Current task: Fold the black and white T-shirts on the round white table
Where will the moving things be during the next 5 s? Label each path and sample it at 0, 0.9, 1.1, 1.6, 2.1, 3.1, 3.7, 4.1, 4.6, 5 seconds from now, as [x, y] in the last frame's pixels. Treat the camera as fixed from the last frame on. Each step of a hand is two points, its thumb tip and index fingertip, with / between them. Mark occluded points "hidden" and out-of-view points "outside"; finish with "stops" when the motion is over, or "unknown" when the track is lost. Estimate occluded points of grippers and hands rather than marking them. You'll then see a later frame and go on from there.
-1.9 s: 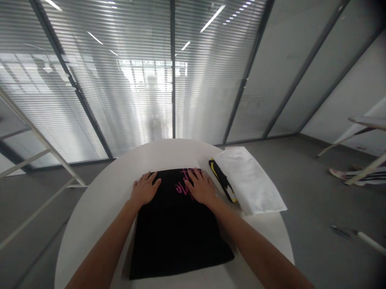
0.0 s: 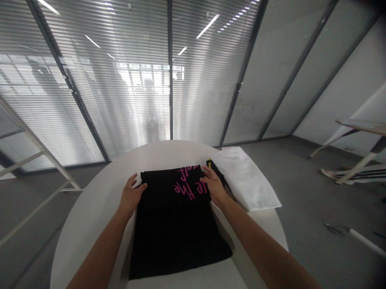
black T-shirt with pink lettering: [177, 222] [177, 219] [175, 214] [173, 209] [172, 196] [171, 205] [172, 205] [171, 205] [175, 212] [176, 217]
left hand: [145, 182]/[137, 175] [147, 183]/[141, 177] [144, 184]/[137, 177] [141, 184]/[133, 176] [141, 184]/[133, 172] [139, 185]/[141, 181] [162, 193]/[159, 180] [162, 194]/[159, 181] [163, 195]/[164, 183] [161, 195]/[162, 183]
right hand: [201, 178]/[201, 166] [202, 178]/[200, 172] [202, 176]/[201, 170] [202, 177]/[201, 168] [203, 176]/[204, 168] [204, 178]/[197, 178] unknown

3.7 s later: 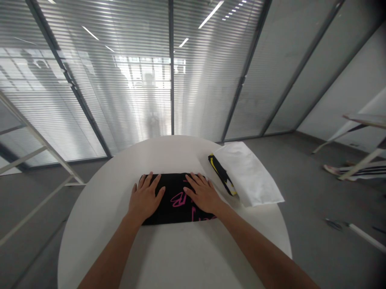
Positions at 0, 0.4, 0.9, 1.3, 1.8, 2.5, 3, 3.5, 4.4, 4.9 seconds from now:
black T-shirt with pink lettering: [174, 199] [174, 199] [177, 205] [178, 211] [184, 201] [250, 162] [260, 166] stops
left hand: [164, 188]/[161, 175] [164, 189]/[161, 175] [165, 189]/[166, 178] [163, 189]/[164, 178] [145, 181]/[147, 174] [149, 190]/[148, 180] [148, 191]/[148, 181] [164, 195]/[159, 181] [163, 195]/[160, 182] unknown

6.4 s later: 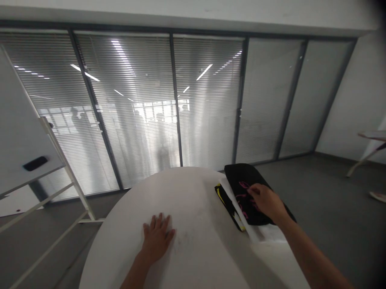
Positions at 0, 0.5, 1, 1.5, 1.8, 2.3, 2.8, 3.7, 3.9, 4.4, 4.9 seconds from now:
black T-shirt with pink lettering: [252, 193] [230, 186] [195, 214] [93, 207] [109, 224] [130, 218] [147, 214] [153, 230] stops
white T-shirt: [262, 233] [262, 233] [262, 233] [262, 233] [262, 233] [262, 233] [262, 233] [262, 233] [262, 233] [258, 206] [232, 185]
left hand: [172, 231]/[170, 216] [190, 193]/[188, 183] [164, 154]/[162, 162] [97, 123]/[100, 135] [128, 146]/[124, 156] unknown
right hand: [249, 189]/[250, 192] [226, 153]/[225, 156] [196, 166]/[197, 168] [205, 211]/[205, 213] [211, 212]/[211, 214] [207, 222]/[208, 225] [209, 225]/[209, 228] [219, 236]/[216, 239] [218, 233]/[216, 235] [242, 258]/[238, 266] [234, 276]/[232, 282]

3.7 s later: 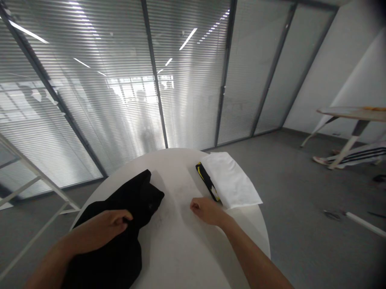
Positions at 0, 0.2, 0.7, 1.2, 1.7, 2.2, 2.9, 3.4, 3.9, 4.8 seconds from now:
white T-shirt: [231, 181] [231, 181] [232, 179] [205, 165] [177, 200] [176, 203] [191, 220] [166, 176] [114, 221] [118, 231]
left hand: [123, 221]/[127, 217] [187, 190]/[192, 192] [215, 176]/[215, 179] [200, 130]/[200, 134] [170, 146]/[170, 149] [154, 168]/[154, 171] [199, 235]/[189, 224] [120, 139]/[121, 141] [106, 175]/[106, 174] [117, 193]/[119, 186]
right hand: [196, 209]/[194, 212] [196, 206]/[194, 208] [215, 225]/[211, 232] [207, 240]/[205, 245] [191, 197]/[189, 184] [191, 160]/[194, 166] [180, 147]/[183, 157] [185, 142]/[192, 152] [111, 267]/[118, 242] outside/[102, 274]

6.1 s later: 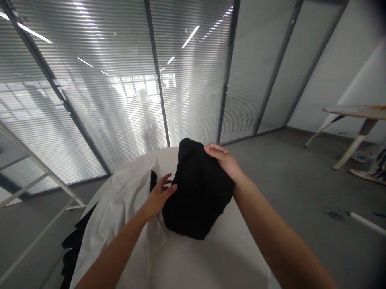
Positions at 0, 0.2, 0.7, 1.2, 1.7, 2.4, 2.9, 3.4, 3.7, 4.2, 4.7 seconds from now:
plain black T-shirt: [198, 189] [194, 210] [156, 217] [149, 231] [102, 227] stops
black T-shirt with yellow and white print: [220, 174] [220, 174] [220, 174] [220, 174] [220, 174] [220, 174] [213, 176] [178, 201] [179, 205] [158, 199] [157, 210]
left hand: [175, 185]/[172, 177] [187, 187]/[188, 187] [147, 180]/[150, 180] [114, 217]/[122, 215] [90, 207]/[94, 200] [155, 192]/[155, 191] [159, 200]/[161, 195] [176, 205]/[172, 191] [169, 197]/[172, 200] [149, 155]/[151, 157] [151, 191]/[151, 180]
right hand: [205, 147]/[203, 152] [198, 150]/[200, 157] [202, 191]/[198, 187] [197, 196]/[192, 194] [160, 180]/[153, 179] [204, 183]/[202, 183] [219, 176]/[218, 177] [199, 175]/[195, 178] [192, 180]/[195, 182] [185, 186]/[187, 189] [198, 180]/[201, 187]

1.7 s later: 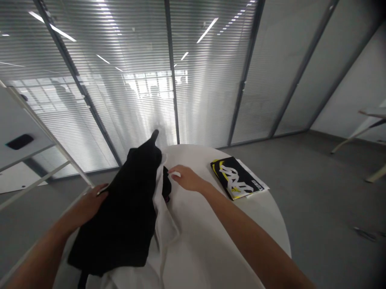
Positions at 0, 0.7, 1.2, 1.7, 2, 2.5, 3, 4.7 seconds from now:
black T-shirt with yellow and white print: [236, 178] [236, 178] [229, 176] [199, 199] [202, 203] [197, 194] [200, 205] [139, 204]
left hand: [109, 195]/[112, 189] [168, 187]/[168, 186] [171, 195]/[173, 191] [190, 202]/[186, 188] [184, 194]/[186, 196] [169, 150]/[170, 153] [167, 186]/[167, 175] [143, 171]/[142, 168]
right hand: [174, 176]/[168, 174] [218, 183]/[215, 183] [234, 177]/[233, 178] [217, 175]/[211, 177] [209, 178]/[211, 181] [203, 184]/[204, 187] [219, 180]/[221, 187] [150, 254]/[140, 252]

